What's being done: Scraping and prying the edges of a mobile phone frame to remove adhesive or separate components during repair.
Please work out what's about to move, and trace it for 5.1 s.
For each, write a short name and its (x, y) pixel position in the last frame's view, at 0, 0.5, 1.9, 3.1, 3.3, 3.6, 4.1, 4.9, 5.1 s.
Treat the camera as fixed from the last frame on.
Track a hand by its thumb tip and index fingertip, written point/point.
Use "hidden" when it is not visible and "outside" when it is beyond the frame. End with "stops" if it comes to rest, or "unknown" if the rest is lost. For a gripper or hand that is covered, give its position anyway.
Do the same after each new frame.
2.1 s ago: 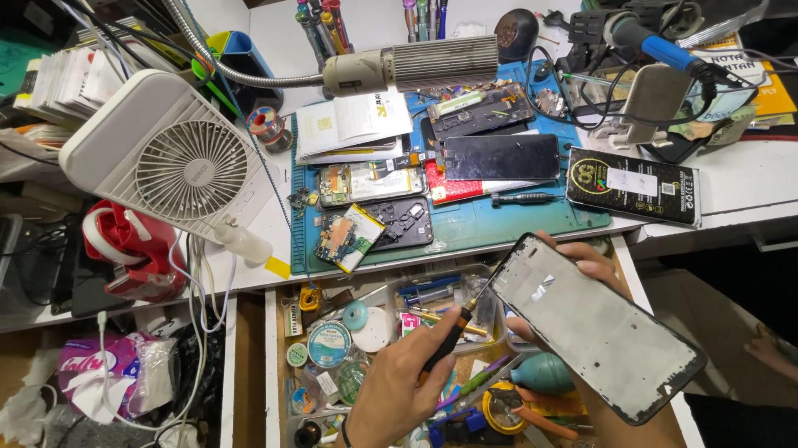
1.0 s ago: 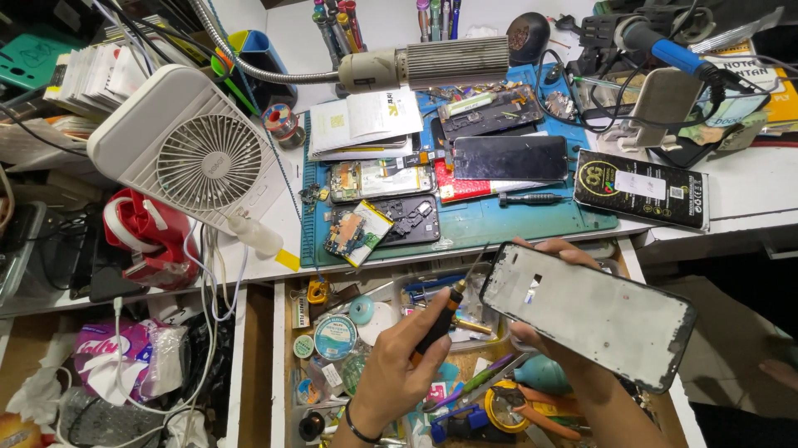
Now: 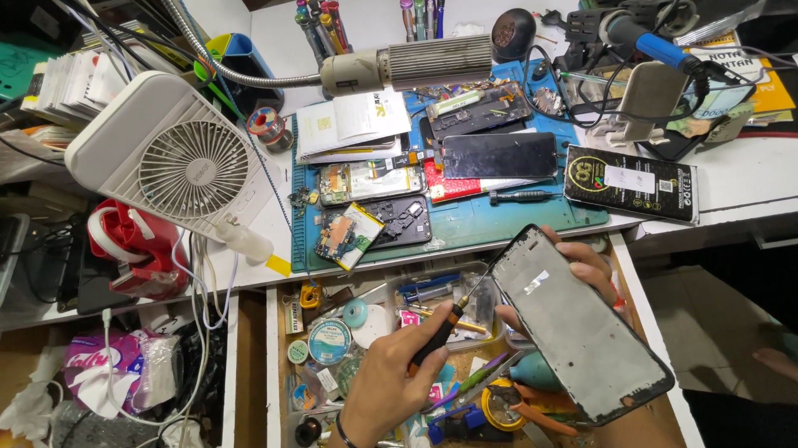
phone frame with silver plate and black rim: (580, 325) (586, 320) (615, 309) (608, 322) (610, 324) (602, 325) (598, 326) (615, 312) (593, 323)
orange and black rotary tool: (436, 340) (439, 340) (422, 331) (448, 340) (445, 343) (446, 339) (447, 341) (440, 337) (443, 343)
left hand: (445, 352)/(448, 298) (448, 351)/(451, 300) (433, 342)/(422, 292) (458, 351)/(461, 303) (456, 354)/(458, 304) (456, 350)/(456, 301) (457, 350)/(457, 301) (450, 348)/(448, 299) (454, 354)/(457, 305)
right hand: (500, 326)/(569, 259) (507, 328)/(548, 251) (550, 330)/(592, 250) (529, 316)/(588, 259) (533, 318)/(590, 260) (524, 319)/(583, 263) (520, 322)/(578, 260) (531, 309)/(611, 254) (509, 321)/(585, 254)

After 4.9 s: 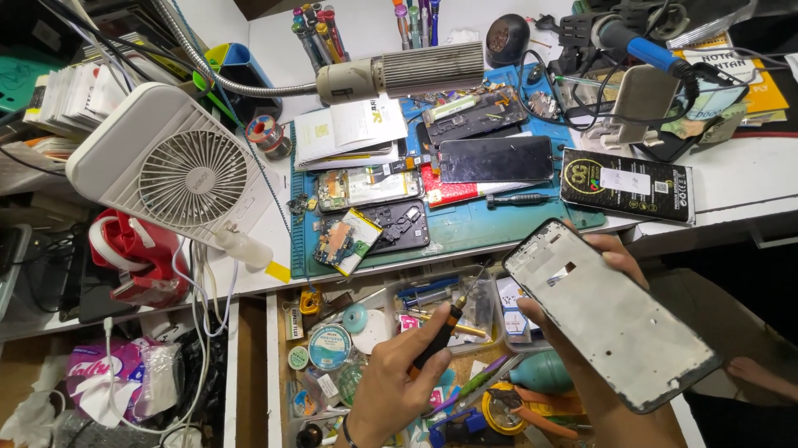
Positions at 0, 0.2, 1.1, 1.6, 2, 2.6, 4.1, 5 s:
phone frame with silver plate and black rim: (610, 314) (587, 328) (611, 299) (583, 295) (573, 259) (550, 261) (562, 261) (558, 263)
right hand: (528, 312)/(604, 256) (506, 324)/(580, 256) (547, 316)/(577, 235) (530, 323)/(546, 239) (586, 292)/(526, 225) (571, 295)/(509, 238) (569, 289)/(516, 236) (563, 297)/(513, 239)

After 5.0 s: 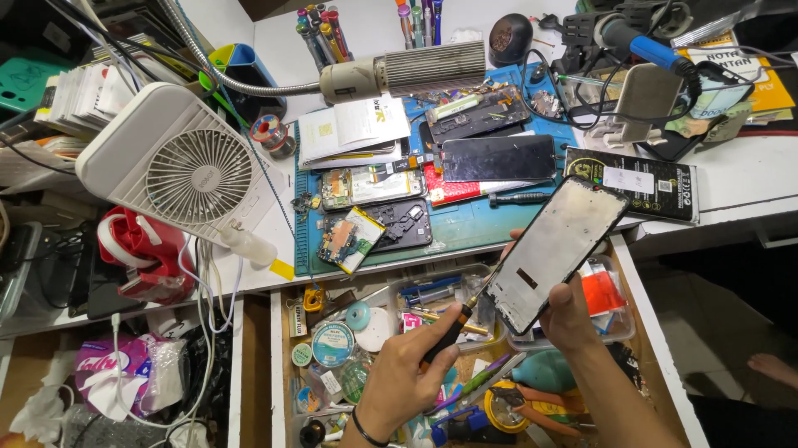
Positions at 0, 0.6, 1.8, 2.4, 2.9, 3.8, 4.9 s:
phone frame with silver plate and black rim: (556, 254) (555, 258) (473, 327) (457, 325) stops
orange and black rotary tool: (445, 340) (445, 340) (347, 329) (429, 326) (468, 338) (518, 362) (502, 354)
left hand: (455, 348)/(458, 300) (456, 348)/(459, 300) (343, 334)/(331, 288) (453, 375)/(406, 279) (481, 370)/(464, 298) (528, 396)/(513, 325) (511, 383)/(500, 319)
right hand: (565, 294)/(516, 237) (567, 290)/(513, 237) (500, 361)/(491, 286) (485, 289)/(476, 274) (502, 274)/(467, 262) (549, 258)/(528, 268) (543, 262)/(527, 270)

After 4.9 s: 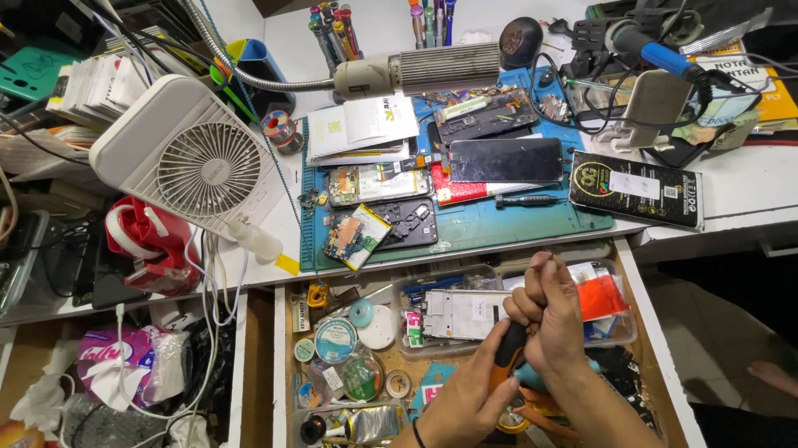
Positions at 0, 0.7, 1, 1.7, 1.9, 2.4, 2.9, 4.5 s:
orange and black rotary tool: (507, 352) (509, 351) (500, 346) (502, 348) (506, 347) (514, 345) (482, 334) (486, 344)
left hand: (516, 380)/(505, 318) (516, 382)/(507, 319) (510, 375)/(500, 315) (510, 376)/(500, 316) (511, 376)/(506, 317) (515, 380)/(513, 318) (491, 366)/(479, 313) unknown
right hand: (550, 262)/(534, 269) (556, 260)/(535, 262) (539, 261)/(522, 261) (551, 264)/(527, 255) (561, 255)/(542, 269) (574, 253)/(556, 270) (569, 251)/(554, 270) (487, 303)/(443, 321)

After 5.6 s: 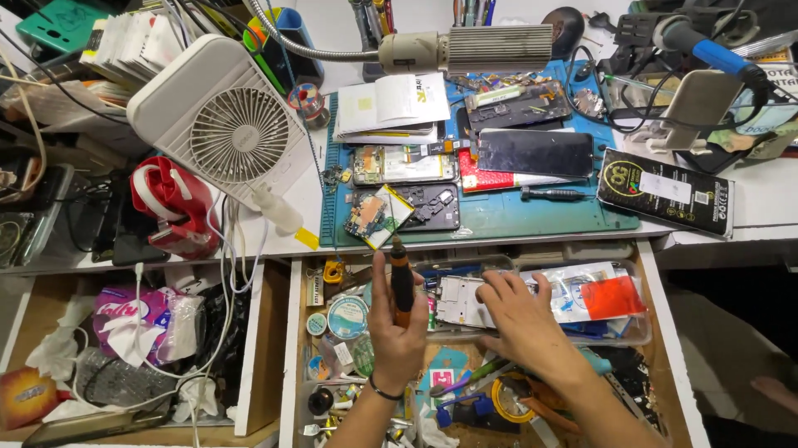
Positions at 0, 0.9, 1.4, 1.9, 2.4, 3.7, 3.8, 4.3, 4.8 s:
phone frame with silver plate and black rim: (486, 302) (525, 269) (573, 252) (580, 250) (583, 251) (608, 247) (616, 247) (591, 252) (589, 249)
orange and black rotary tool: (401, 289) (410, 304) (472, 310) (450, 310) (458, 300) (482, 327) (494, 335) (482, 322) (477, 315)
left hand: (421, 295)/(378, 255) (416, 307)/(416, 265) (497, 362)/(448, 271) (451, 326)/(466, 301) (496, 353)/(440, 262) (498, 340)/(494, 291) (503, 343)/(506, 300) (489, 328)/(491, 289) (483, 326)/(485, 290)
right hand: (482, 344)/(481, 300) (520, 299)/(513, 250) (626, 241)/(558, 209) (628, 243)/(570, 210) (627, 244)/(575, 209) (657, 254)/(607, 208) (666, 255)/(615, 208) (636, 258)/(567, 223) (642, 242)/(579, 208)

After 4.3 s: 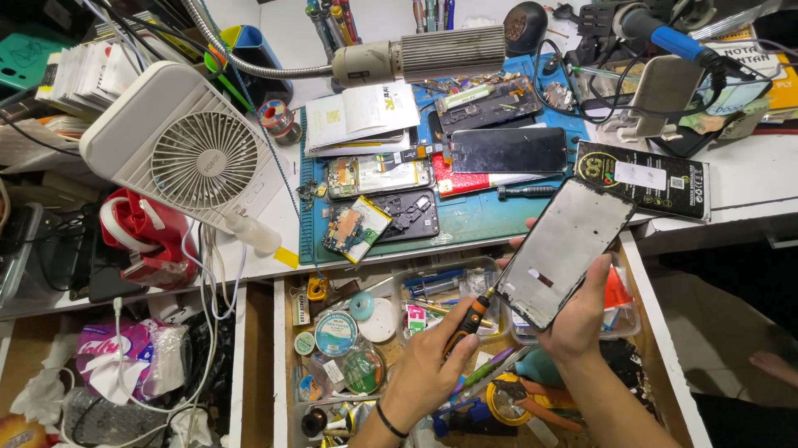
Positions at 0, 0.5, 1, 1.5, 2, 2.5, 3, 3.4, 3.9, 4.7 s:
phone frame with silver plate and black rim: (565, 251) (563, 247) (582, 243) (577, 245) (574, 247) (550, 258) (497, 288) (543, 264) (592, 249) (490, 293)
orange and black rotary tool: (464, 330) (458, 324) (455, 326) (455, 327) (453, 325) (450, 321) (429, 307) (409, 298) (457, 325) (420, 306)
left hand: (471, 336)/(472, 295) (464, 335)/(465, 297) (461, 337)/(464, 299) (461, 338)/(465, 301) (459, 336)/(458, 298) (457, 331)/(456, 293) (438, 315)/(429, 276) (420, 309)/(410, 270) (462, 334)/(464, 298) (430, 311)/(423, 274)
right hand: (608, 256)/(539, 223) (613, 238)/(551, 206) (631, 232)/(574, 198) (628, 237)/(570, 200) (623, 242)/(566, 206) (594, 252)/(527, 225) (533, 277)/(475, 260) (588, 259)/(533, 222) (635, 261)/(585, 211) (526, 284)/(468, 271)

